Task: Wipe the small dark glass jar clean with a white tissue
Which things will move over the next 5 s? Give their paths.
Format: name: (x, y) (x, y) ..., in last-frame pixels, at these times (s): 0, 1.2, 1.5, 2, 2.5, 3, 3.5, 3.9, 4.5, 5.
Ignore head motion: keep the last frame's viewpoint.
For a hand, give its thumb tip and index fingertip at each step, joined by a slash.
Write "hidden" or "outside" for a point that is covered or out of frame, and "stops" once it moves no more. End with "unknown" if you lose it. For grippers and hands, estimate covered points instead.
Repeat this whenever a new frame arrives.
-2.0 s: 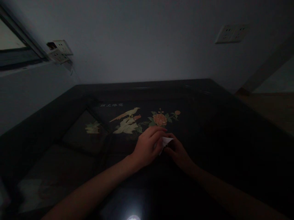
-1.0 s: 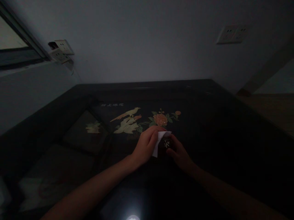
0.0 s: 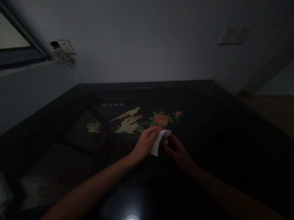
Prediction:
small dark glass jar: (164, 145) (163, 144) (164, 149) (165, 146) (162, 141) (162, 138) (167, 135) (169, 135) (177, 137) (177, 138)
white tissue: (158, 140) (158, 140) (163, 143) (160, 142) (156, 137) (156, 130) (158, 133) (154, 130) (167, 140) (169, 138)
left hand: (160, 130)/(165, 133) (160, 130)/(164, 133) (162, 136)/(169, 137) (162, 132)/(167, 135) (158, 126)/(168, 129) (155, 128)/(163, 128) (169, 141)/(156, 120) (159, 130)/(158, 123) (165, 144)/(176, 136) (166, 146)/(175, 139)
right hand: (163, 148)/(163, 139) (162, 149)/(161, 139) (161, 150)/(162, 141) (162, 149)/(162, 139) (172, 145)/(166, 133) (168, 143)/(167, 127) (173, 139)/(170, 126) (180, 133)/(174, 127) (180, 128)/(171, 130) (181, 129)/(172, 130)

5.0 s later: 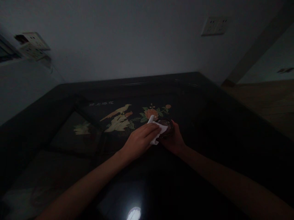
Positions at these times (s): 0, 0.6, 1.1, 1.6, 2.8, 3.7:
white tissue: (158, 130) (159, 129) (164, 138) (160, 129) (158, 132) (158, 130)
left hand: (155, 138)/(163, 130) (154, 141)/(163, 126) (156, 148)/(168, 137) (155, 141)/(163, 127) (151, 142)/(157, 131) (152, 140)/(158, 128)

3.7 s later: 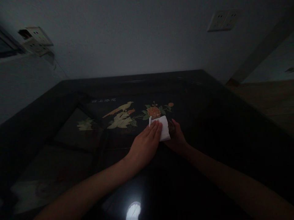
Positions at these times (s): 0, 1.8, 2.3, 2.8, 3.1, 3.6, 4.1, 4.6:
small dark glass jar: (170, 128) (162, 125) (172, 129) (165, 124) (166, 125) (168, 127) (163, 123) (166, 125)
white tissue: (161, 128) (173, 140) (164, 128) (168, 138) (168, 130) (160, 131) (171, 135) (165, 136)
left hand: (154, 137)/(161, 126) (165, 149)/(173, 137) (157, 141)/(163, 126) (161, 151)/(168, 137) (160, 142)/(168, 128) (154, 142)/(158, 130) (162, 146)/(171, 133) (157, 148)/(164, 134)

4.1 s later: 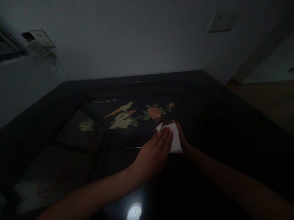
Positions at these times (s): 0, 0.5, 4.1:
left hand: (164, 148)/(172, 135) (159, 150)/(165, 135) (167, 152)/(176, 137)

